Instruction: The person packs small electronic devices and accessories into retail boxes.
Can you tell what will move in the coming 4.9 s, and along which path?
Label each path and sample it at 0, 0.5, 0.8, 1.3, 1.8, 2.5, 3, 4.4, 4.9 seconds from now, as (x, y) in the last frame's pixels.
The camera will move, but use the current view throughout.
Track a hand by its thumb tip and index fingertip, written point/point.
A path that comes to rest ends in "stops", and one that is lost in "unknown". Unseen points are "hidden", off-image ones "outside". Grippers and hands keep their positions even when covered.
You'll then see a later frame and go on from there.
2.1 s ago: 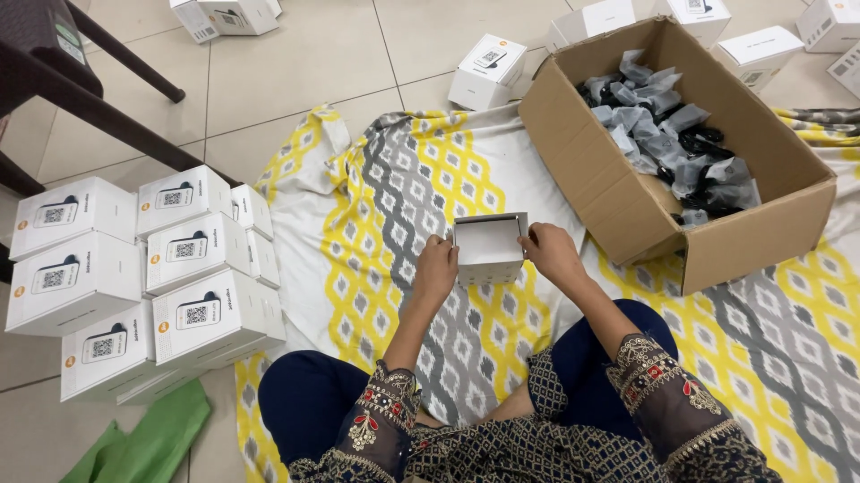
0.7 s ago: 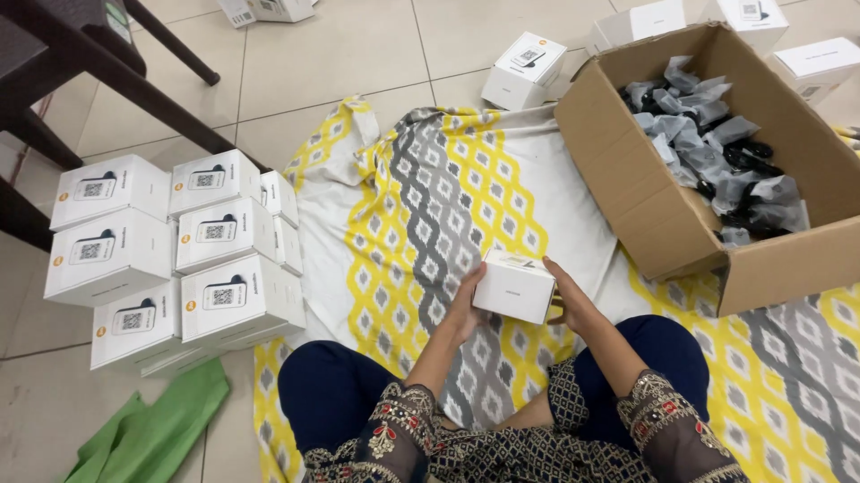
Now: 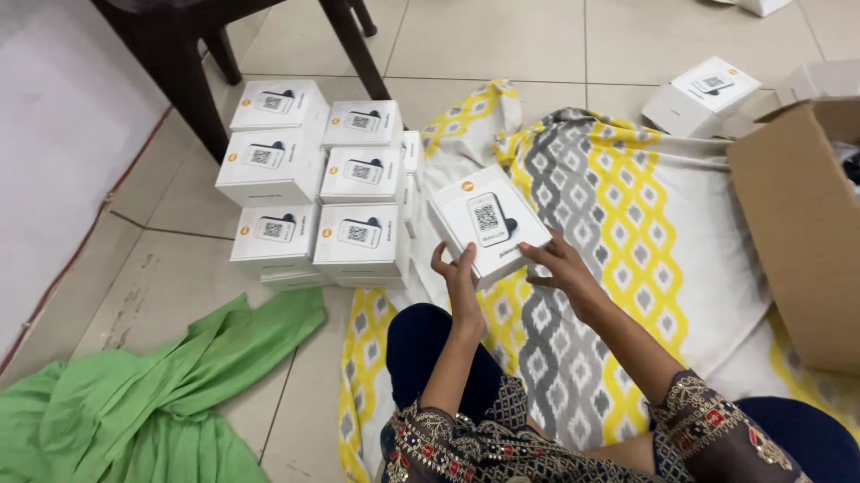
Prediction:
white retail box with QR device picture: (489, 224) (294, 242) (282, 230) (257, 221) stops
white retail box with QR device picture: (701, 97) (701, 97) (701, 97) (701, 97) (701, 97) (701, 97) (701, 97) (667, 211) (592, 296)
left hand: (470, 248)/(442, 244) (281, 282)/(270, 292) (273, 255)/(255, 272) (301, 231)/(259, 243) (546, 174)/(517, 152) (741, 160)/(708, 134) (719, 145)/(699, 93) (715, 247)/(672, 204) (591, 314)/(560, 283)
right hand: (523, 247)/(536, 226) (298, 246)/(312, 198) (283, 249)/(306, 198) (313, 232)/(327, 191) (571, 185)/(587, 158) (768, 176)/(788, 150) (766, 176)/(741, 141) (673, 275)/(716, 241) (625, 342)/(636, 316)

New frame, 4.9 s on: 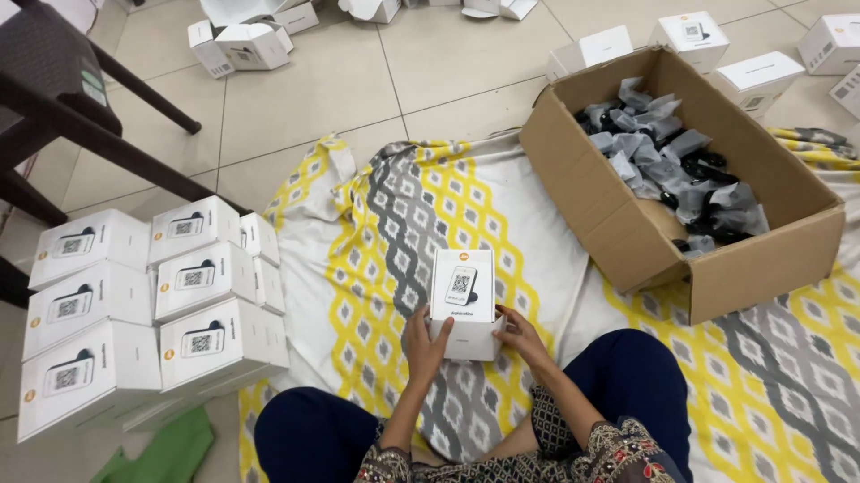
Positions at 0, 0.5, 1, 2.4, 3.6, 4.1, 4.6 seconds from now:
white retail box with QR device picture: (465, 301) (468, 307) (460, 313) stops
left hand: (454, 322)/(421, 306) (427, 323)/(433, 337) (375, 317)/(395, 291) (443, 352)/(427, 316) (454, 328)/(439, 285) (453, 319)/(436, 302) (454, 317)/(438, 306)
right hand: (492, 335)/(497, 305) (494, 327)/(501, 324) (513, 271)/(493, 255) (477, 330)/(464, 298) (457, 363)/(456, 330) (463, 373)/(459, 339) (472, 368)/(464, 350)

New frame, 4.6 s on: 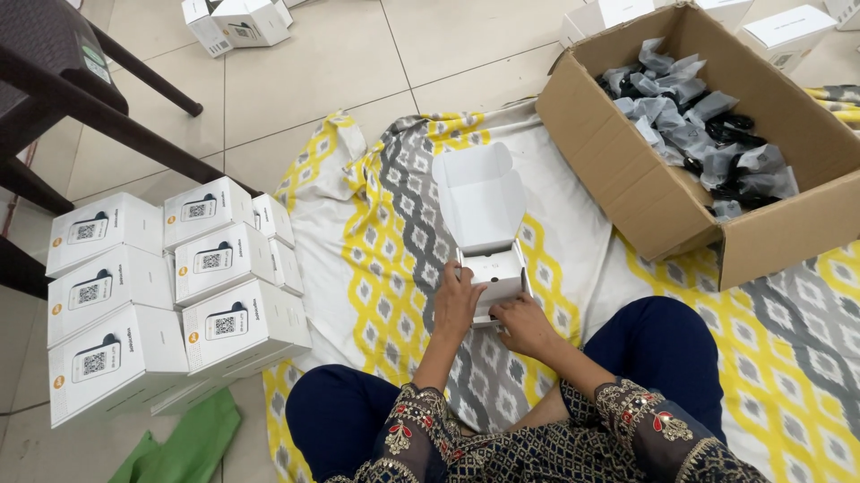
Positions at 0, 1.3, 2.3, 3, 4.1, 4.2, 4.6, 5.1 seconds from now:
power adapter in translucent bag: hidden hidden hidden (633, 149) (509, 296) stops
left hand: (485, 284)/(468, 273) (528, 244)/(509, 215) (635, 169)/(634, 142) (633, 162)/(621, 136) (494, 292)/(497, 287) (494, 291)/(497, 289) (581, 197)/(578, 182) (675, 175)/(673, 168)
right hand: (503, 333)/(495, 316) (559, 265)/(562, 243) (672, 201)/(686, 164) (669, 169)/(671, 132) (526, 297)/(508, 280) (526, 296)/(509, 283) (599, 197)/(597, 179) (702, 193)/(702, 179)

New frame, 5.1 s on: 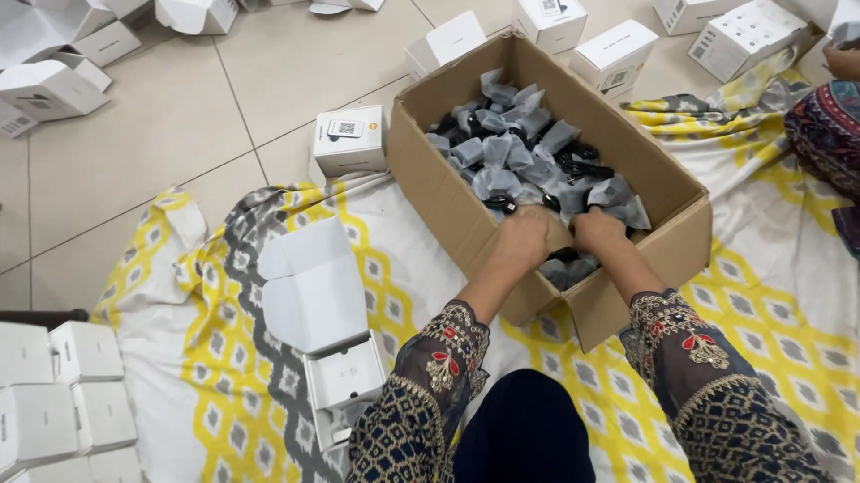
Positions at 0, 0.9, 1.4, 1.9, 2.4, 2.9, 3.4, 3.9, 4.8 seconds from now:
white retail box with QR device picture: (347, 386) (347, 386) (347, 386) (374, 393) (377, 390) (370, 379) (373, 388) (375, 390) (378, 396)
coiled black cable: hidden (404, 312) (326, 460) outside outside outside outside outside hidden
left hand: (539, 237)/(537, 228) (432, 291)/(416, 243) (372, 407)/(373, 393) (320, 333)/(307, 326) (293, 324)/(318, 314) (295, 340)/(324, 326) (317, 348)/(339, 336) (323, 350)/(338, 338) (352, 372)/(348, 355)
right hand: (571, 248)/(571, 230) (454, 260)/(451, 251) (374, 398)/(380, 384) (397, 340)/(409, 324) (413, 299)/(402, 307) (408, 313)/(404, 320) (395, 328)/(395, 332) (395, 333)/(398, 336) (390, 379)/(389, 356)

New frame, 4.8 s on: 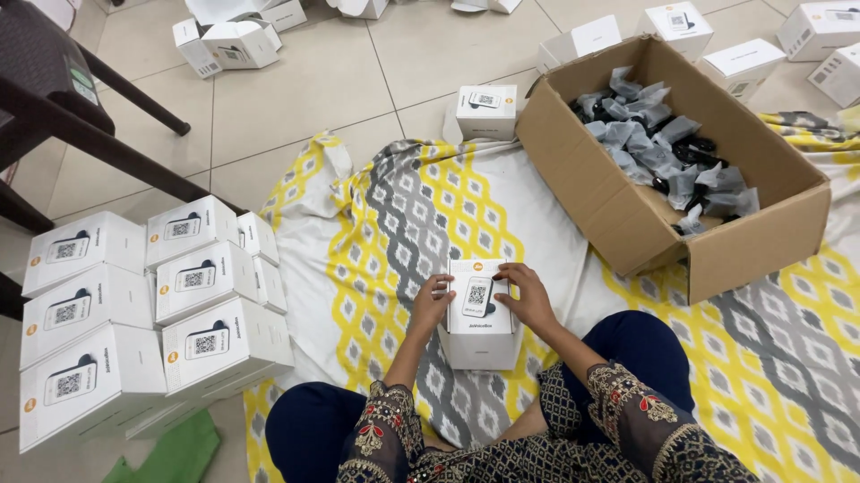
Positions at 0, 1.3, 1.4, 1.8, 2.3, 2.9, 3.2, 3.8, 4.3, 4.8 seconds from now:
white retail box with QR device picture: (481, 311) (479, 310) (479, 309) (482, 309) (481, 268) (480, 272) (482, 270) (370, 254) (219, 285) (159, 243)
left hand: (456, 293)/(453, 279) (451, 298)/(442, 275) (450, 297)/(435, 284) (451, 291)/(447, 292) (451, 241)/(452, 249) (450, 290)/(452, 265) (450, 262)/(431, 258) (337, 276)/(330, 274) (201, 309)/(172, 313) (203, 274)/(152, 278)
right hand: (495, 298)/(496, 279) (496, 294)/(510, 268) (499, 292)/(519, 268) (505, 290)/(517, 294) (505, 241)/(511, 237) (525, 273)/(509, 267) (509, 250)/(521, 242) (400, 247)/(400, 228) (233, 297)/(257, 258) (189, 276)/(157, 243)

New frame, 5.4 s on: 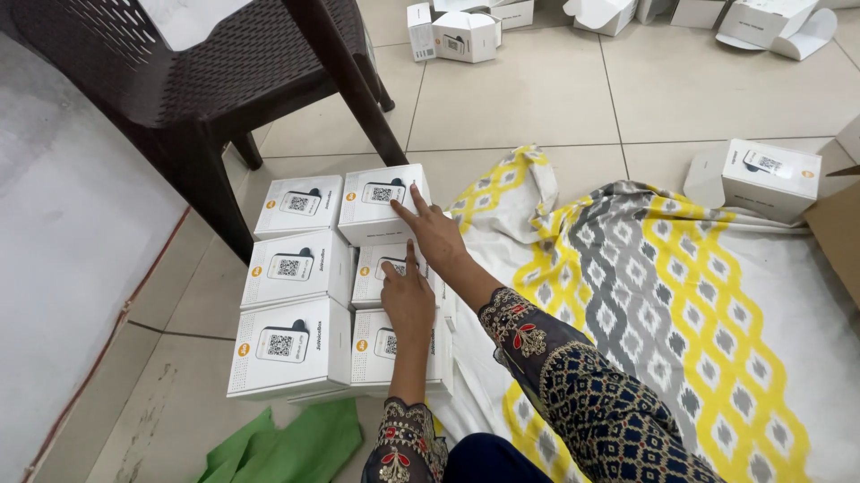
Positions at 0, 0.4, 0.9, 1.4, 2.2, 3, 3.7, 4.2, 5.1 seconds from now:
white retail box with QR device picture: (769, 180) (769, 180) (769, 180) (769, 180) (760, 181) (814, 225) (701, 393) (710, 410) (757, 439)
left hand: (418, 271)/(406, 240) (419, 278)/(412, 239) (558, 272)/(582, 231) (766, 268)/(791, 229) (762, 207)/(814, 153) (832, 255)/(813, 168) (680, 364)/(626, 331) (679, 389)/(630, 389) (714, 356)/(679, 335)
right hand: (424, 230)/(392, 200) (455, 258)/(415, 224) (686, 304)/(658, 262) (847, 292)/(857, 240) outside outside (732, 404)/(768, 363) (729, 410)/(759, 380) (855, 391)/(823, 375)

